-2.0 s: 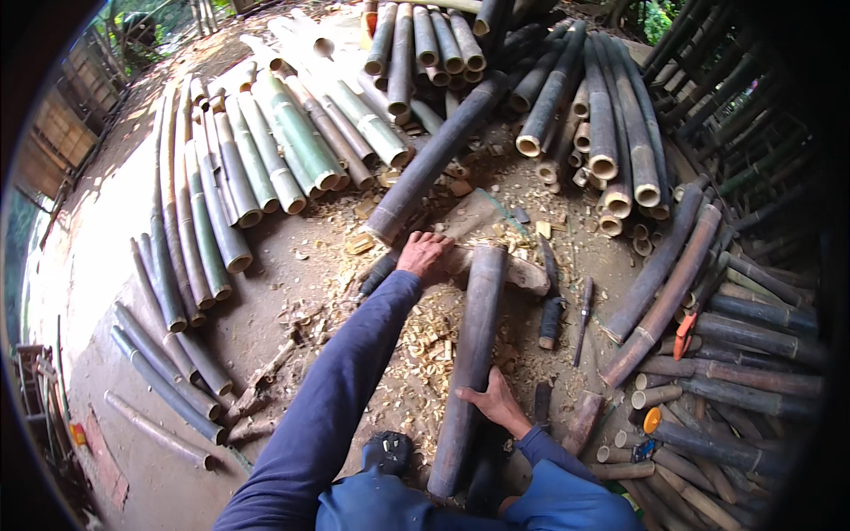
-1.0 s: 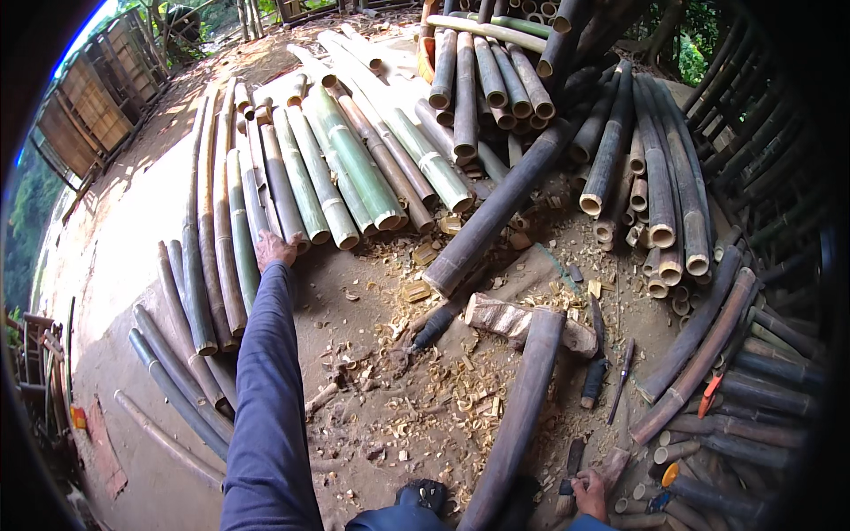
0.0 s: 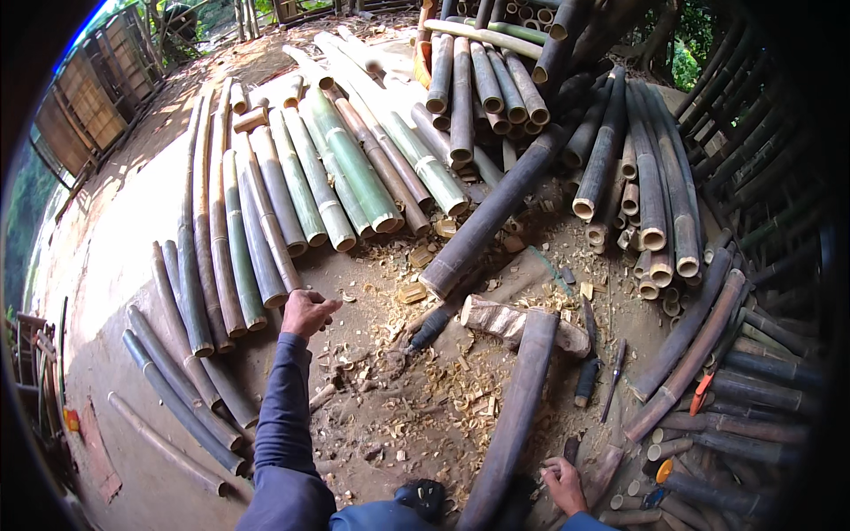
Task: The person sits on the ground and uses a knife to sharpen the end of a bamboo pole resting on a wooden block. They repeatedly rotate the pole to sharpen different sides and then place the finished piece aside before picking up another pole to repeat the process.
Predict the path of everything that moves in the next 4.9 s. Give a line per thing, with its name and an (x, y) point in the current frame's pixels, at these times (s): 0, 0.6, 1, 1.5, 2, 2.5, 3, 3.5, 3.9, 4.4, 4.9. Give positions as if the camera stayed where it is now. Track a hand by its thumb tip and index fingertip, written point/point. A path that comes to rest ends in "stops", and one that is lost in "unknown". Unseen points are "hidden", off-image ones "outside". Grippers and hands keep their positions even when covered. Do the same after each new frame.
thick dark bamboo section: (515, 417) (515, 417) (515, 417) (501, 378) (513, 385) stops
thin brown notched bamboo pole: (270, 228) (247, 218) (362, 244) (526, 336) (526, 414) (524, 411) (525, 401) (534, 387) stops
curved knife with wooden handle: (570, 454) (570, 454) (570, 454) (570, 454) (557, 453) (585, 464) (596, 377) (592, 356) (602, 384) (571, 436) (573, 427)
left hand: (328, 288)/(319, 296) (269, 263)/(259, 260) (363, 258)/(355, 256) (458, 365)/(450, 349) (479, 453)/(464, 433) (488, 457)/(470, 440) (487, 463)/(461, 450) (486, 470)/(466, 453) stops
right hand: (542, 471)/(546, 465) (531, 489)/(536, 479) (501, 451)/(515, 435) (491, 385)/(506, 369) (535, 455)/(562, 440) (569, 448)/(567, 442) (569, 360)/(571, 352) (566, 341)/(571, 341) (578, 372)/(583, 372) (546, 426)/(554, 425) (554, 420)/(560, 421)

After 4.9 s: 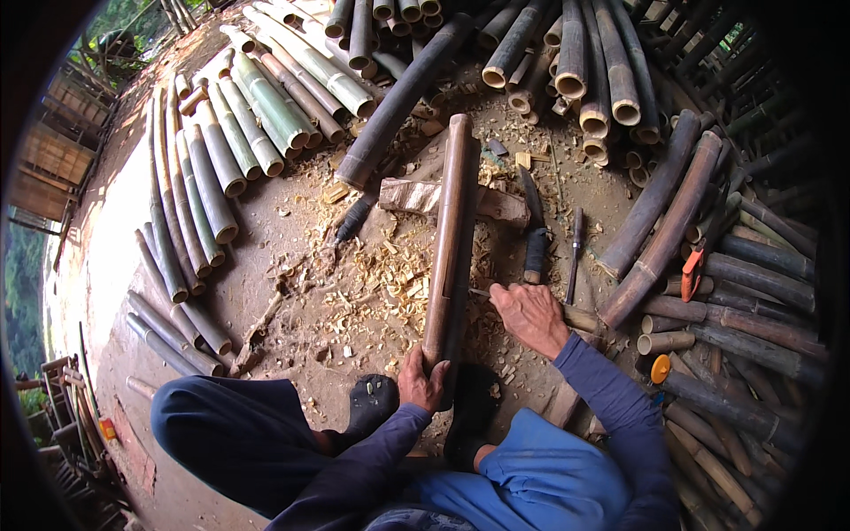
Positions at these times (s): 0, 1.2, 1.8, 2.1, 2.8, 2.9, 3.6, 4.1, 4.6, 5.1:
thick dark bamboo section: (464, 265) (464, 265) (464, 265) (464, 265) (464, 265) (464, 265) (464, 265) (464, 265) (464, 265) (441, 272)
thin brown notched bamboo pole: (445, 255) (435, 270) (441, 266) (439, 274) (441, 271) (441, 271) (431, 270) (319, 195) (225, 208) (229, 207)
curved knife with wooden handle: (507, 300) (501, 400) (507, 404) (501, 401) (471, 401) (469, 402) (544, 345) (518, 352) (521, 363) (527, 337)
left hand: (446, 364)/(423, 348) (446, 396)/(411, 364) (447, 386)/(415, 351) (450, 408)/(412, 364) (459, 402)/(413, 373) (459, 401)/(415, 376) (453, 399)/(416, 379) (393, 332)/(385, 331) (246, 240)/(227, 244) (454, 308)/(428, 295)
right hand: (501, 300)/(509, 301) (495, 397)/(498, 389) (501, 395)/(505, 388) (492, 394)/(496, 386) (467, 398)/(474, 394) (466, 398)/(473, 394) (542, 352)/(546, 332) (511, 362)/(529, 331) (495, 370)/(519, 341) (512, 353)/(536, 330)

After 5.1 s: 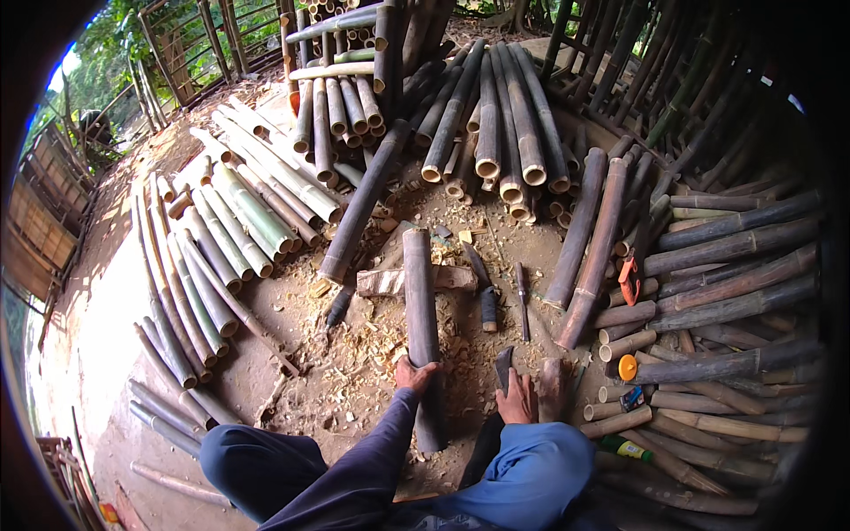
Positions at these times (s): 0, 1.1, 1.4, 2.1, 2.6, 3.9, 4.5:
thick dark bamboo section: (422, 337) (422, 352) (425, 357) (426, 333) stops
curved knife with wooden handle: (506, 376) (520, 390) stops
long knife with black handle: (340, 304) (340, 304) (340, 304) (351, 292) (350, 275) (376, 285) (386, 284)
short wooden club: (551, 389) (551, 389) (551, 389) (551, 389) (565, 387) (423, 248) (430, 273)
left hand: (439, 366)/(415, 362) (440, 321)/(424, 323) (445, 322)/(429, 322) (352, 320)/(344, 306) (347, 308)/(342, 303) (369, 292)/(366, 288) (366, 290)/(366, 286)
right hand: (497, 394)/(513, 370) (528, 440)/(555, 423) (532, 446)/(563, 432) (548, 443)/(576, 429) (557, 438)/(577, 431) (479, 300)/(471, 257) (486, 284)/(467, 260)

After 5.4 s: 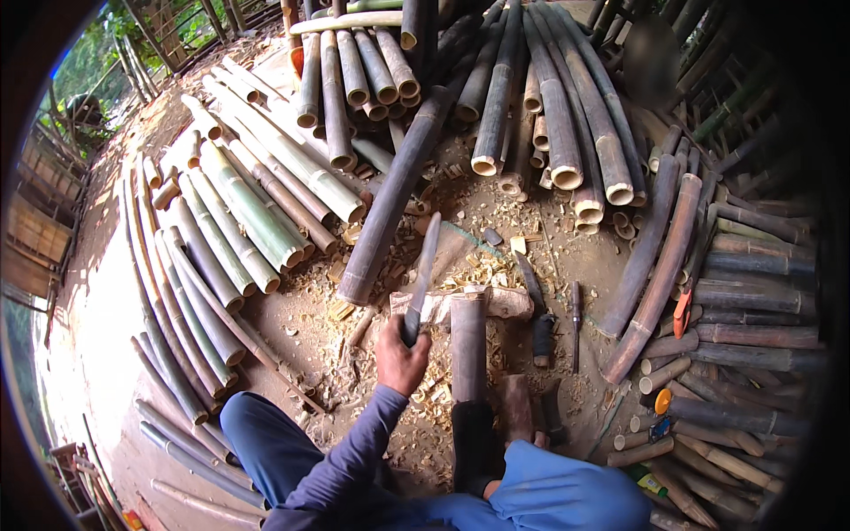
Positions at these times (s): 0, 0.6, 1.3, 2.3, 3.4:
long knife with black handle: (417, 299) (533, 306) (513, 313) (447, 382) (447, 382)
left hand: (422, 335)/(408, 330) (361, 509)/(494, 373) (294, 493)/(297, 364) (249, 442)/(238, 448) (251, 482)/(256, 488)
right hand: (514, 426)/(537, 412) (525, 335)/(540, 313) (516, 349)/(533, 321) (464, 363)/(453, 330) (468, 341)/(456, 313)

